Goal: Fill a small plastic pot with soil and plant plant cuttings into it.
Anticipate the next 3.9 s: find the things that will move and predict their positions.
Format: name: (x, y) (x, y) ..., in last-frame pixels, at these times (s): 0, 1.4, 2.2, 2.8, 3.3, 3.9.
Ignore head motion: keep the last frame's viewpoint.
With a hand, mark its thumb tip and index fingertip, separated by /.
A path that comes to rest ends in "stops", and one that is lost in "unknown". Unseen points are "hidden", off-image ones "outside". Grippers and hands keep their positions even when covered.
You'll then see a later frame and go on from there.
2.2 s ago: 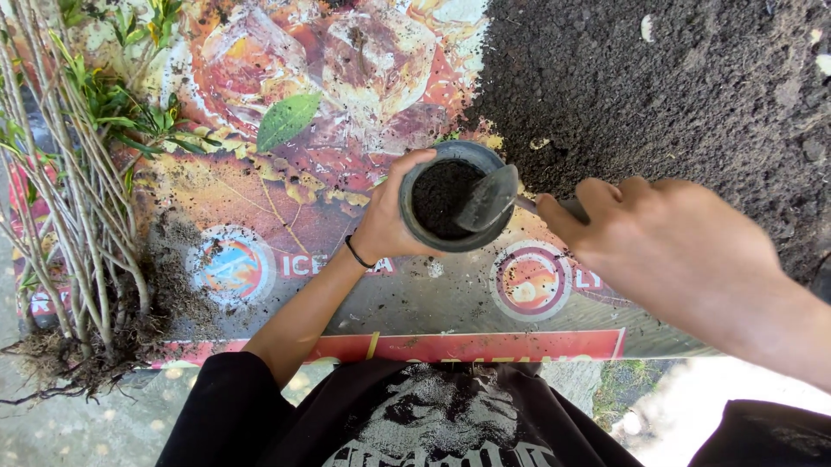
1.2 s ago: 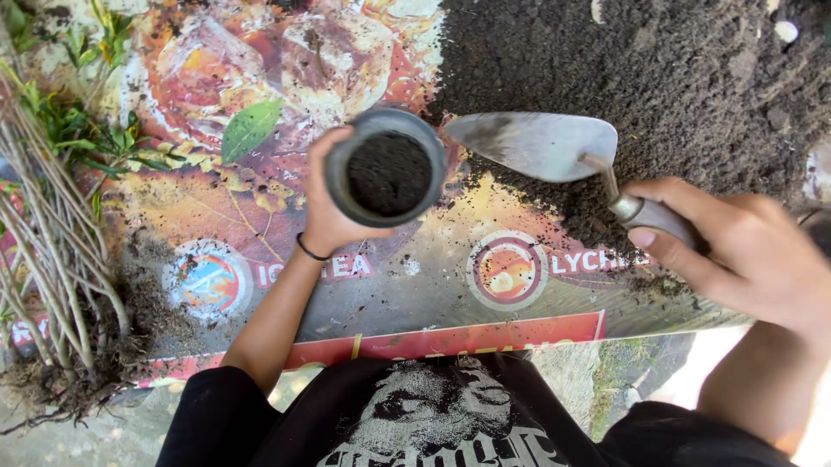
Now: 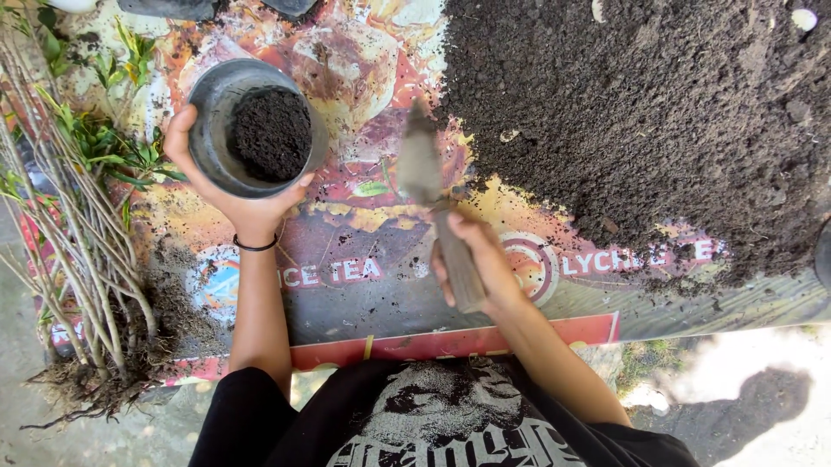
small dark plastic pot: (256, 130) (416, 187) (425, 197) (422, 189) stops
metal trowel with wooden handle: (438, 208) (590, 208) (492, 207) (483, 191) (477, 193) (501, 205)
left hand: (307, 172)/(193, 119) (425, 239)/(376, 153) (431, 249)/(392, 159) stops
right hand: (454, 215)/(431, 216) (617, 258)/(599, 220) (594, 225)/(530, 199) (576, 204)/(522, 181) (568, 188)/(514, 174) (601, 204)/(538, 185)

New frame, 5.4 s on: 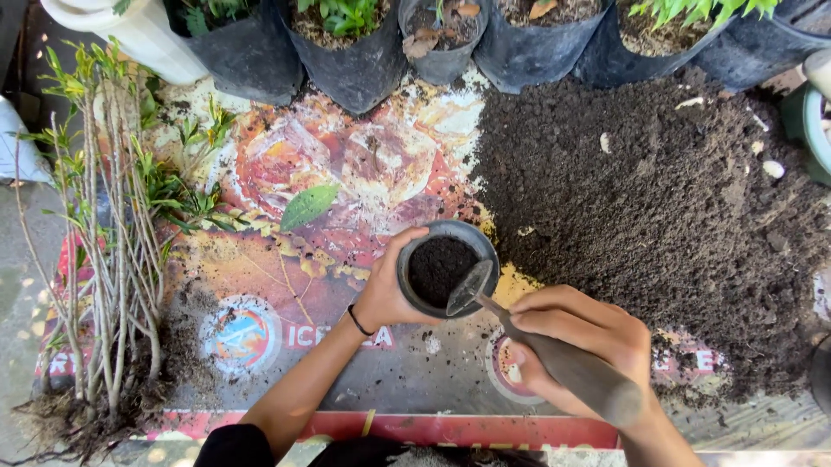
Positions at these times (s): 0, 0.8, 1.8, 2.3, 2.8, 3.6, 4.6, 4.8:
metal trowel with wooden handle: (506, 318) (505, 324) (492, 317) (474, 297) (508, 320) (479, 321) (467, 302) (493, 319)
right hand: (512, 344)/(520, 322) (507, 339)/(516, 324) (500, 340)/(510, 320) (476, 313)/(486, 294) (521, 343)/(528, 320) (484, 339)/(494, 320) (472, 328)/(483, 309) (497, 339)/(506, 319)

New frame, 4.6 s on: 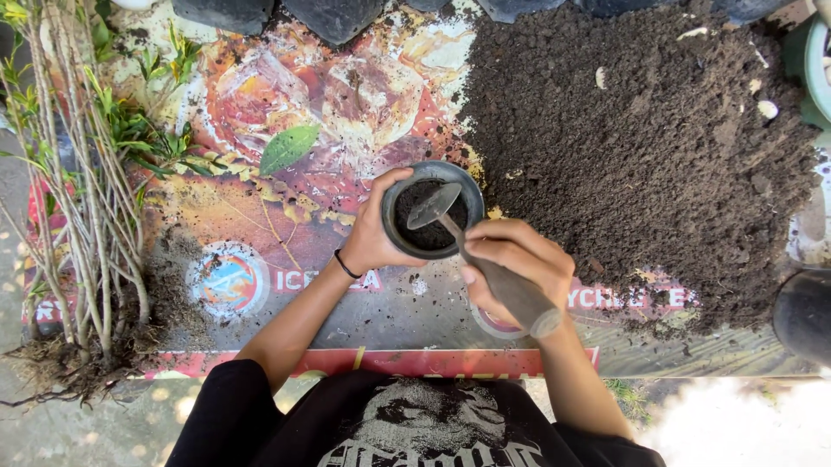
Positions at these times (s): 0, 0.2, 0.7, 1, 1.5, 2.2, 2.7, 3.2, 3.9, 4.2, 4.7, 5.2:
small dark plastic pot: (431, 210) (434, 212) (432, 208) (433, 207) (433, 207) (433, 209) (435, 207) (433, 204) (412, 213) stops
metal trowel with wooden handle: (462, 240) (498, 255) (503, 264) (513, 269) (531, 292) (484, 267) (497, 297) (476, 253) (556, 257) (502, 271) (498, 279) (498, 279)
thin branched plant cutting: hidden hidden hidden hidden hidden hidden hidden hidden hidden (31, 251) (18, 245) outside
left hand: (431, 260)/(409, 174) (432, 260)/(410, 173) (430, 259)/(409, 171) (431, 258)/(408, 170) (430, 254)/(407, 166) (426, 255)/(402, 163) (427, 253)/(410, 160) (427, 252)/(409, 158) (327, 215)/(300, 168) (183, 205)/(164, 195) (81, 235)/(61, 236) outside
right hand: (467, 265)/(479, 247) (494, 275)/(503, 255) (499, 283)/(508, 266) (506, 289)/(511, 272) (524, 298)/(529, 281) (498, 271)/(506, 257) (512, 290)/(519, 272) (486, 245)/(495, 232) (684, 276)/(648, 271) (624, 288)/(616, 274) (631, 299)/(667, 283) (584, 273)/(613, 247)

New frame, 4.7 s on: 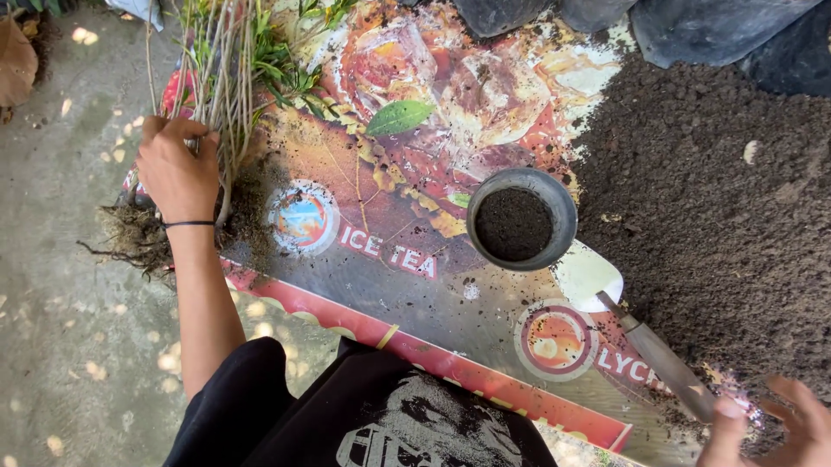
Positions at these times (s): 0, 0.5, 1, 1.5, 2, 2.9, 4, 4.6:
forked plant cutting with green shoot: hidden (133, 128) (424, 115) (503, 120) (547, 138) (584, 191) (603, 163) (596, 174)
thin branched plant cutting: (169, 130) (159, 127) (415, 120) (428, 125) (398, 120) (377, 129) (183, 147) (161, 159)
left hand: (214, 138)/(200, 134) (106, 97)/(111, 108) (405, 64)/(412, 60) (485, 82)/(467, 38) (387, 117)/(400, 91) (369, 128)/(364, 88) (175, 151)/(186, 149) (152, 155)/(169, 160)
right hand: (707, 399)/(758, 399) (692, 354)/(734, 340) (511, 221)/(538, 168) (477, 167)/(493, 157) (505, 175)/(507, 158) (509, 207)/(507, 196) (554, 189)/(550, 181) (524, 218)/(525, 203)

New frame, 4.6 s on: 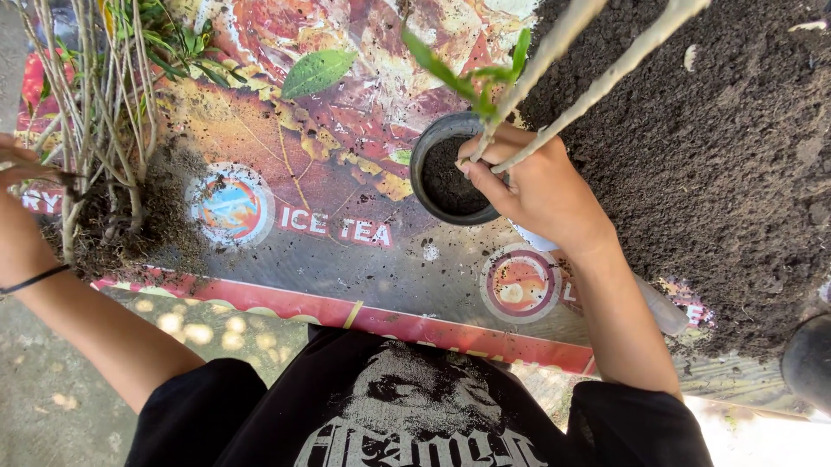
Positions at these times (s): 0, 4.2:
forked plant cutting with green shoot: (532, 110) outside
thin branched plant cutting: (26, 169) (32, 118)
right hand: (463, 172)/(462, 156) (495, 147)/(494, 140)

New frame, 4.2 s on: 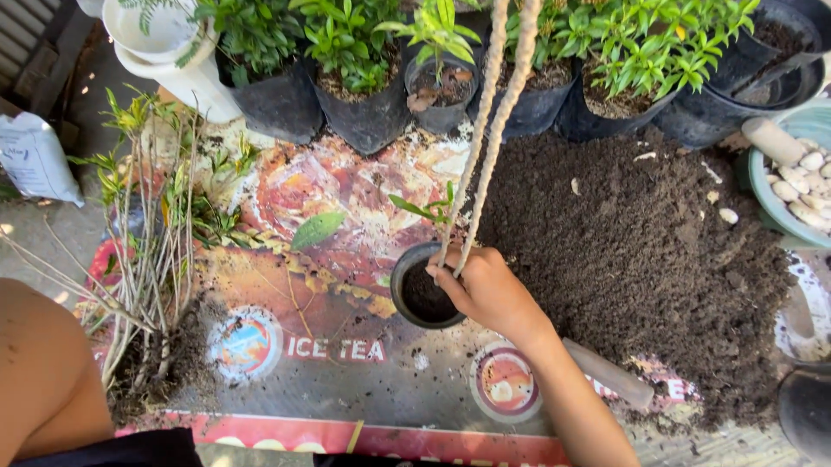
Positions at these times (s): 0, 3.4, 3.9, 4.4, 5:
forked plant cutting with green shoot: (476, 169) (436, 169) (494, 171) (491, 154) (476, 136)
right hand: (434, 272)/(435, 267) (442, 269)/(451, 265) (451, 261)/(449, 256) (454, 255)/(451, 249) (456, 266)/(444, 257)

